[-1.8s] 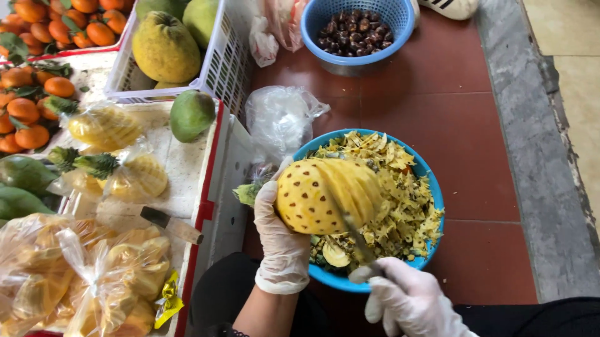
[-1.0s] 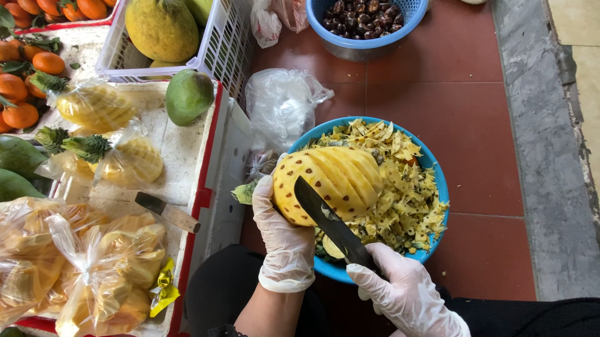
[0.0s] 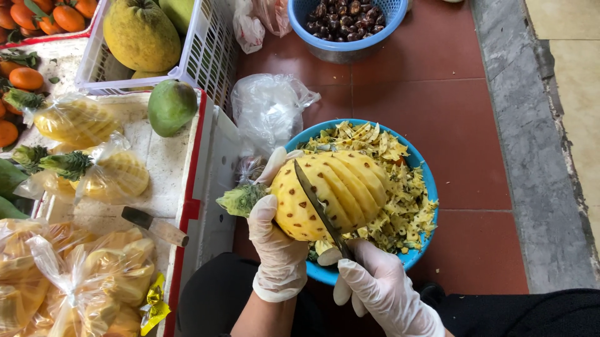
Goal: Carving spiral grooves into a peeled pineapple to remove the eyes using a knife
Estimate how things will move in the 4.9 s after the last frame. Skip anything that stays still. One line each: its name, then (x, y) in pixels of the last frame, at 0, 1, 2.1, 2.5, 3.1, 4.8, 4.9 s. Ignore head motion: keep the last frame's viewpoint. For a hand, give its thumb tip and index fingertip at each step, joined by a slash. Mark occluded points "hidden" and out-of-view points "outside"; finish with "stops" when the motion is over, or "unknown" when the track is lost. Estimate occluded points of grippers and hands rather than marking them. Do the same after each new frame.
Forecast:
peeled pineapple with green stem: (329, 196) (325, 193) (333, 197) (336, 196) (337, 191) (318, 174) (319, 174)
long dark-bladed knife: (332, 230) (352, 230) (353, 226) (354, 223) (365, 223) hidden (400, 254)
left hand: (273, 206)/(275, 184) (268, 180)/(283, 157) (278, 190)/(294, 160) (286, 186)/(298, 158) (303, 192)/(303, 151) (300, 183)/(277, 139) (296, 183)/(277, 139)
right hand: (344, 259)/(327, 261) (368, 248)/(325, 285) (366, 239)/(317, 276) (367, 232)/(319, 270) (382, 235)/(330, 271) unknown

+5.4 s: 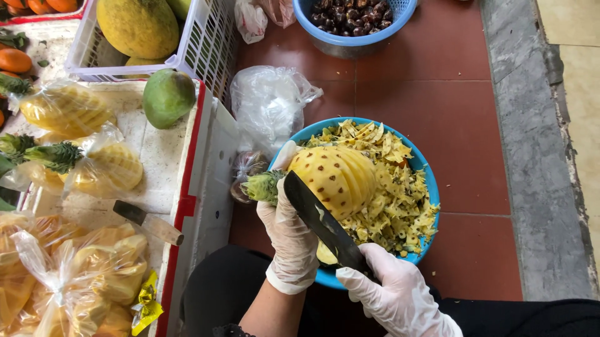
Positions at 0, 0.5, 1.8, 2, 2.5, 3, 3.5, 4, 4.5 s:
peeled pineapple with green stem: (330, 183) (330, 183) (336, 193) (336, 193) (344, 193) (350, 189) (348, 189) (354, 190) (352, 194)
long dark-bladed knife: (335, 237) (336, 237) (361, 231) (358, 224) (368, 214) (367, 247) (365, 250) (362, 242) (363, 248)
left hand: (287, 180)/(292, 157) (289, 180)/(293, 152) (294, 177)/(305, 152) (298, 181)/(307, 153) (329, 187)/(324, 153) (323, 189)/(309, 139) (321, 189)/(303, 134) (328, 195)/(300, 128) (331, 201)/(306, 132)
right hand: (343, 273)/(351, 265) (343, 268)/(346, 269) (382, 244)/(337, 275) (374, 240)/(328, 279) (389, 230)/(348, 278) (385, 283)/(372, 281) (383, 285)/(368, 286) (379, 279)/(365, 280) (380, 283)/(357, 283)

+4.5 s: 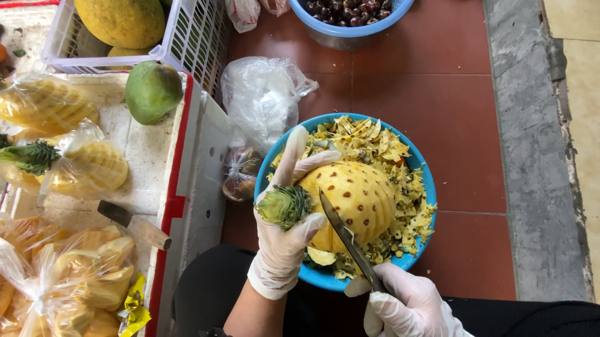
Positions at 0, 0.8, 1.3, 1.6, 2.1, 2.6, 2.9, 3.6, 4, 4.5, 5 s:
peeled pineapple with green stem: (345, 205) (338, 201) (336, 197) (339, 196) (341, 197) (342, 197) (341, 196) (343, 201) (336, 156) (330, 144) (333, 140)
long dark-bladed knife: (356, 253) (379, 244) (377, 241) (377, 239) (376, 239) (379, 237) (378, 234) (388, 214) (355, 187) (342, 182) (337, 173)
left hand: (322, 215)/(295, 134) (309, 197)/(286, 130) (307, 193)/(286, 127) (310, 191)/(289, 124) (310, 192)/(290, 124) (312, 193)/(290, 124) (314, 192)/(291, 126) (339, 196)/(316, 128) (297, 137)/(296, 123) (282, 134)/(284, 119) (281, 128)/(271, 122)
right hand: (373, 292)/(350, 288) (404, 267)/(349, 304) (403, 261)/(350, 300) (403, 260)/(348, 307) (401, 260)/(354, 265) (404, 252)/(354, 273) (405, 251)/(347, 287) (405, 221)/(354, 276) (360, 211)/(353, 225) (342, 202)/(342, 213) (331, 189)/(330, 205)

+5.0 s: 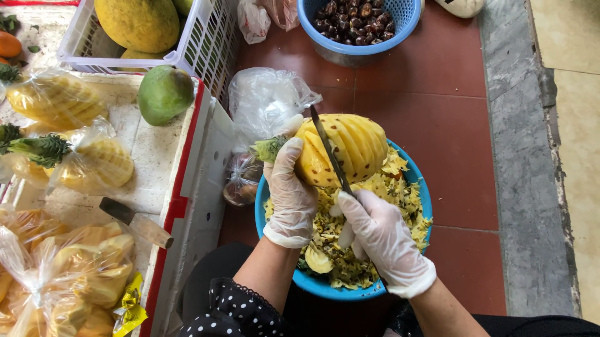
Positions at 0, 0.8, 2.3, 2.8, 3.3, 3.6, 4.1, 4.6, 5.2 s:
peeled pineapple with green stem: (340, 151) (331, 151) (332, 132) (329, 134) (337, 133) (332, 137) (339, 142) (340, 139) (336, 142)
long dark-bladed knife: (343, 183) (355, 190) (345, 180) (343, 181) (339, 165) (366, 181) (359, 186) (349, 171) (355, 204)
left hand: (292, 137)/(282, 131) (282, 137)/(286, 121) (277, 123)/(289, 118) (274, 124)/(288, 120) (288, 120)/(292, 119) (285, 124)/(291, 121) (286, 128)/(291, 127) (287, 129)/(296, 125) (287, 131)/(293, 129)
right hand: (338, 197)/(335, 213) (369, 189)/(325, 237) (347, 204)/(352, 214) (346, 203)/(350, 213) (334, 183)/(340, 201) (375, 190)/(339, 223) (369, 186)/(334, 230) (358, 164)/(328, 210) (364, 217)/(346, 236)

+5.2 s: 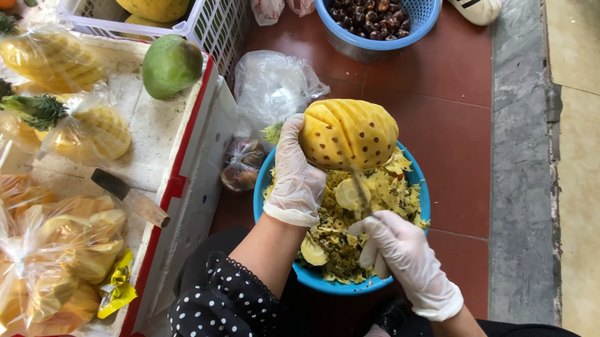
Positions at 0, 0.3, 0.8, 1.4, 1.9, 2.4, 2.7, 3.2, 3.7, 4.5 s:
peeled pineapple with green stem: (348, 135) (349, 137) (349, 134) (358, 133) (353, 137) (356, 140) (355, 137) (359, 140) (350, 136) (356, 133)
long dark-bladed knife: (364, 198) (351, 190) (347, 186) (347, 165) (369, 193) (366, 189) (363, 183) (367, 169) (346, 195) (345, 179)
left hand: (299, 118)/(304, 117) (299, 116)/(305, 116) (298, 115)/(306, 116) (312, 111)/(307, 111) (302, 116)/(304, 119) (308, 118)/(313, 122) (308, 117)/(313, 120) (320, 115)/(316, 125) (302, 116)/(309, 120) (315, 115)/(302, 125)
right hand: (374, 213)/(350, 230) (351, 214)/(350, 230) (347, 208)/(356, 222) (341, 180)/(340, 199) (383, 195)/(338, 233) (377, 192)/(336, 226) (374, 183)/(332, 216) (371, 170)/(340, 206) (349, 218)/(343, 231) (341, 193)/(337, 209)

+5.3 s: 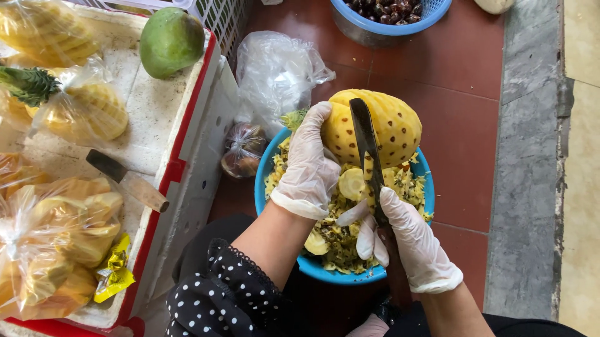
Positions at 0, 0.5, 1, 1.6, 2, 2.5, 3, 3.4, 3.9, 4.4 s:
peeled pineapple with green stem: (370, 129) (375, 131) (372, 126) (352, 118) (362, 119) (370, 124) (378, 123) (371, 116) (378, 124) (381, 128)
long dark-bladed knife: (374, 184) (368, 165) (396, 172) (373, 227) (405, 215) (393, 189) (392, 177) (407, 187) (415, 180) (412, 173)
left hand: (327, 104)/(327, 109) (340, 102)/(315, 118) (334, 102)/(319, 107) (320, 99)/(294, 100) (310, 98)/(316, 97) (318, 100)/(325, 104) (326, 101)/(331, 99) (326, 93)/(326, 91) (326, 98)/(333, 98) (332, 101)/(337, 102)
right hand: (388, 187)/(341, 222) (376, 165)/(339, 199) (395, 179)/(354, 205) (384, 235)/(352, 260) (413, 224)/(382, 228) (391, 210)/(390, 228) (386, 202)/(386, 220) (411, 193)/(380, 209) (434, 183)/(374, 218) (430, 179)/(370, 213)

